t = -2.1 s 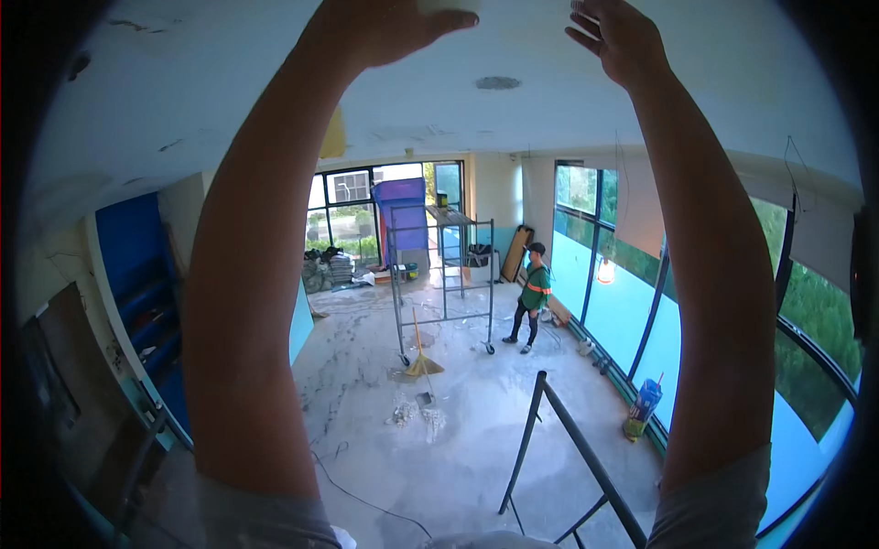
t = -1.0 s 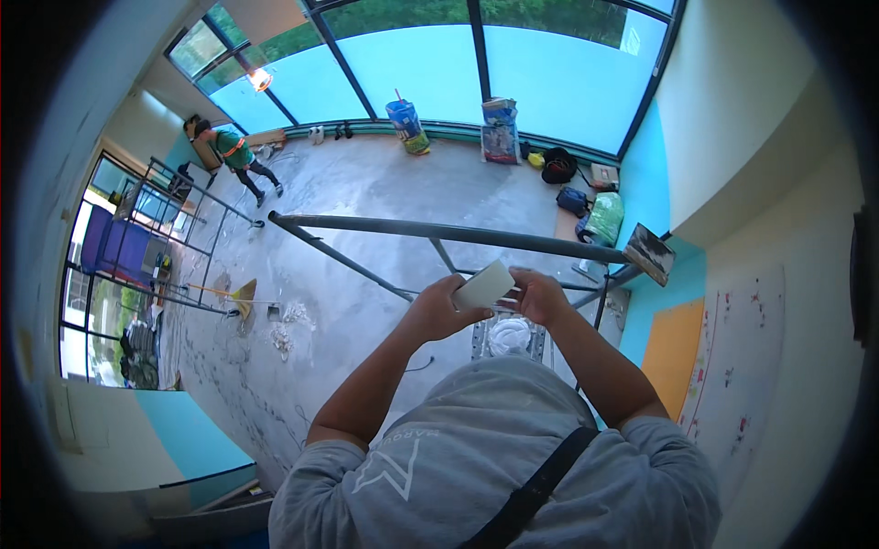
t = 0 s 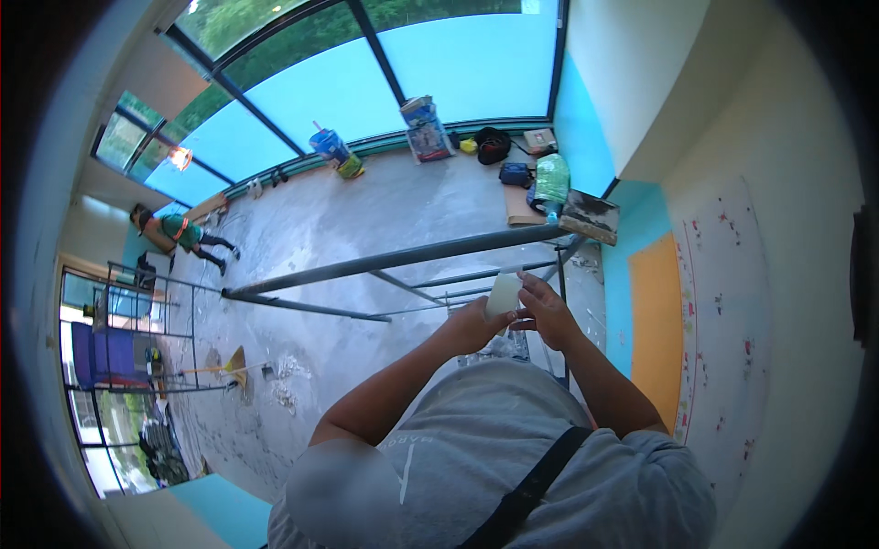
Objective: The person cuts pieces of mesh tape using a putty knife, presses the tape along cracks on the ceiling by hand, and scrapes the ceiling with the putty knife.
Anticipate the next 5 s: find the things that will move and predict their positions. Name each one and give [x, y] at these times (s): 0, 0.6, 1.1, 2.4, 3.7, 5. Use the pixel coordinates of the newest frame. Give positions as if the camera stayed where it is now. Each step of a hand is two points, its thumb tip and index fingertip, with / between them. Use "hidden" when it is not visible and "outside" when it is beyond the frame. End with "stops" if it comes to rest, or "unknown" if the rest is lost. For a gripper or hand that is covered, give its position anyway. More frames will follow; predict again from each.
roll of white mesh tape: [504, 295] [593, 307] [600, 310] [534, 303] [629, 315] [599, 208]
wide putty knife with wooden handle: [591, 217] [591, 217] [585, 214] [493, 302] [591, 223] [603, 232]
left hand: [512, 314]/[502, 306] [581, 322]/[578, 301] [577, 238]/[584, 229] [464, 312]/[479, 296] [585, 244]/[596, 234] [591, 231]/[600, 224]
right hand: [522, 291]/[519, 276] [604, 306]/[610, 284] [608, 311]/[623, 281] [534, 306]/[545, 255] [634, 313]/[662, 290] [640, 239]/[658, 231]

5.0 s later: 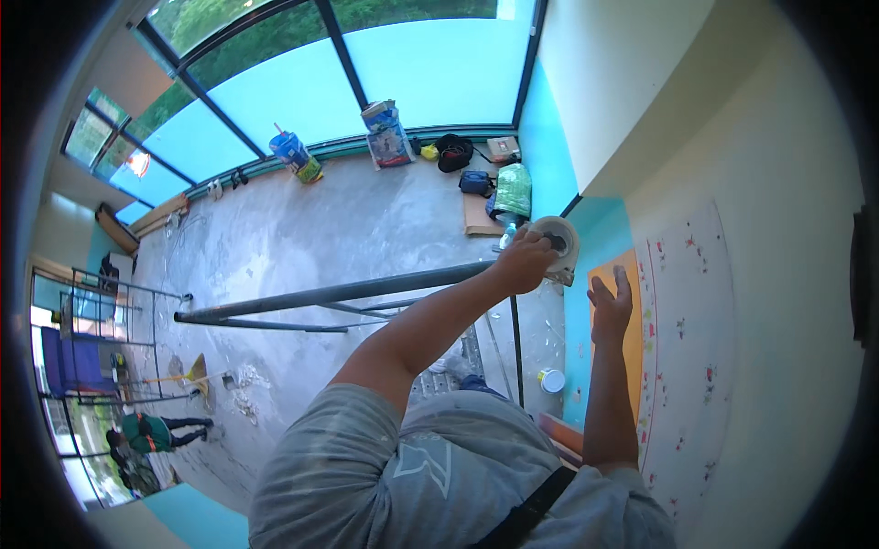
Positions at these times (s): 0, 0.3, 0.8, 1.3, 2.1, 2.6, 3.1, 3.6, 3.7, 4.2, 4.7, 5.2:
roll of white mesh tape: [554, 242] [556, 242] [550, 246] [536, 247] hidden hidden hidden hidden hidden hidden hidden hidden
left hand: [543, 267]/[553, 259] [548, 264]/[552, 258] [537, 266]/[547, 256] [526, 266]/[527, 226] unknown
right hand: [596, 279]/[617, 267] [601, 285]/[607, 273] [598, 266]/[603, 261] [568, 248]/[571, 236] unknown

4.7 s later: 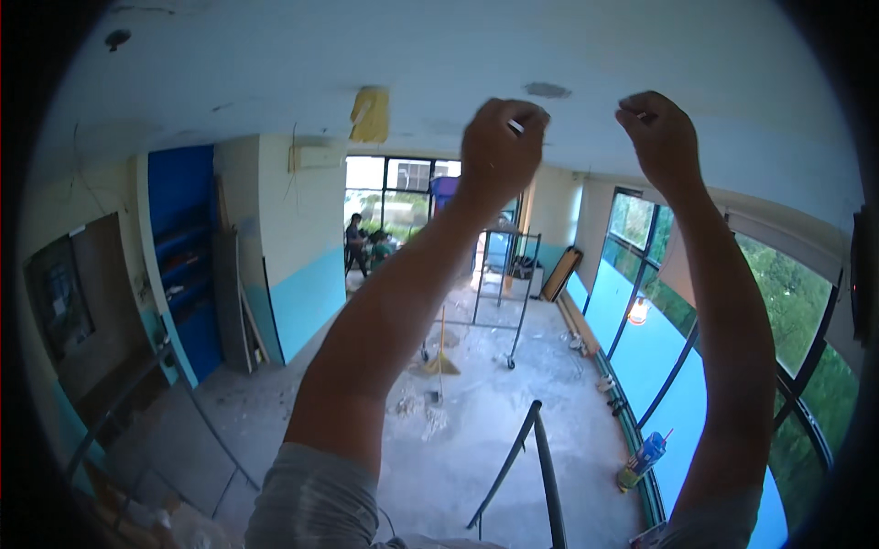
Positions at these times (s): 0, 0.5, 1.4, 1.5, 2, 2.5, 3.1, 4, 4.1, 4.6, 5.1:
left hand: [546, 118]/[537, 115] outside outside outside outside outside outside outside outside outside [446, 185]/[441, 168]
right hand: [620, 114]/[625, 106] outside outside outside outside outside outside outside outside outside unknown

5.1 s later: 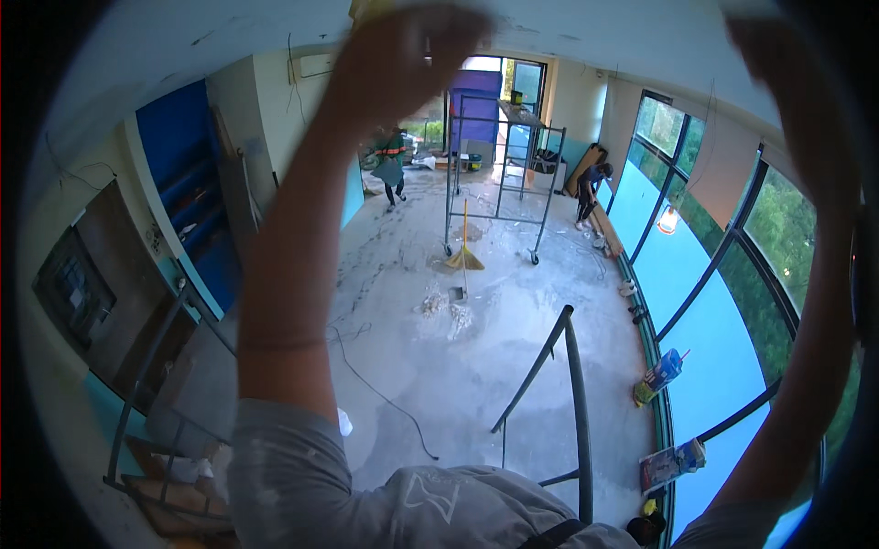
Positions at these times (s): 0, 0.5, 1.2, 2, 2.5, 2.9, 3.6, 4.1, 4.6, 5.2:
left hand: [447, 52]/[436, 35] [363, 493]/[357, 493] [427, 453]/[425, 451] [407, 463]/[405, 461] unknown

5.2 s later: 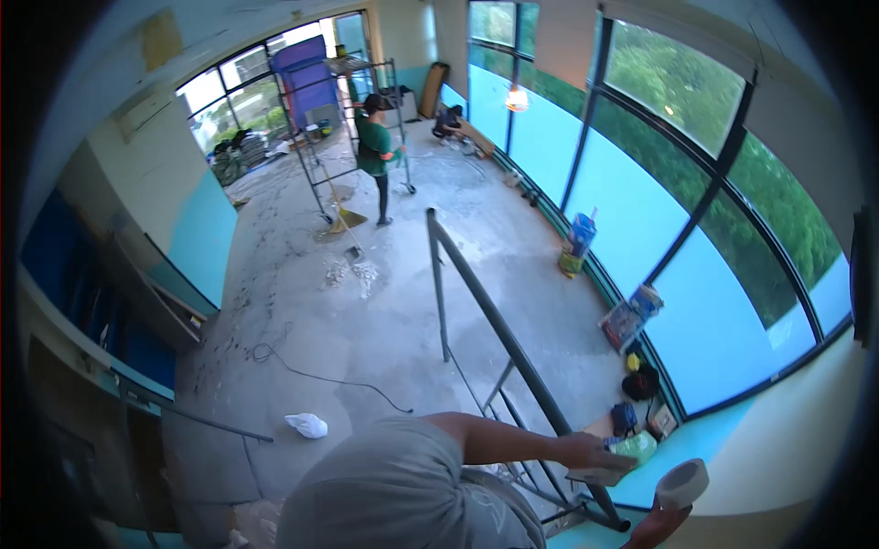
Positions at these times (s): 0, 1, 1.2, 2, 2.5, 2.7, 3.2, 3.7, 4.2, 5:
roll of white mesh tape: [683, 484] [273, 426] [268, 426] [291, 440] [291, 447] [293, 445] [257, 450] [252, 431] [296, 405] [375, 373]
wide putty knife with wooden handle: [599, 472] [235, 406] [234, 415] [256, 438] [258, 451] [256, 456] [228, 461] [219, 439] [263, 408] [298, 378]
left hand: [593, 466]/[604, 453] [279, 438]/[259, 400] [277, 446]/[260, 416] [297, 465]/[284, 441] [303, 472]/[284, 454] [306, 475]/[282, 453] [277, 472]/[259, 456] [268, 455]/[248, 440] [307, 431]/[286, 405] [305, 389]/[269, 359]
right hand: [669, 505]/[682, 496] [287, 406]/[274, 401] [280, 409]/[269, 403] [301, 413]/[298, 407] [308, 436]/[297, 422] [303, 432]/[292, 421] [253, 396]/[252, 396] [256, 390]/[256, 380] [316, 371]/[314, 361] [395, 345]/[394, 329]

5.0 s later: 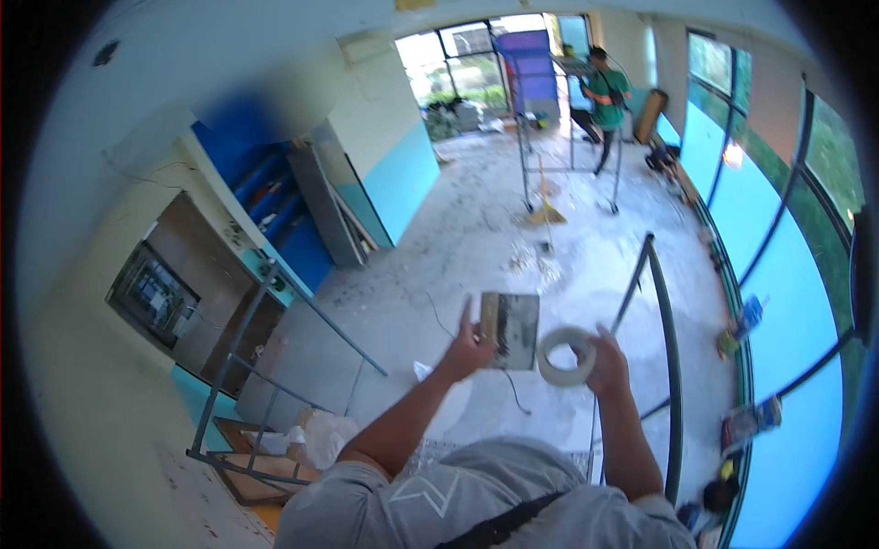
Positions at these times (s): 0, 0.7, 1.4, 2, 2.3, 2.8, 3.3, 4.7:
roll of white mesh tape: [566, 357] [377, 270] [165, 260] hidden hidden hidden hidden hidden
wide putty knife with wooden handle: [510, 331] [298, 349] [156, 342] hidden hidden hidden hidden [402, 380]
left hand: [496, 344]/[471, 305] [290, 311]/[291, 298] [188, 302]/[175, 282] unknown
right hand: [594, 340]/[593, 327] [376, 238]/[390, 221] [159, 193]/[165, 194] [150, 21]/[154, 19] outside outside outside [437, 351]/[447, 348]

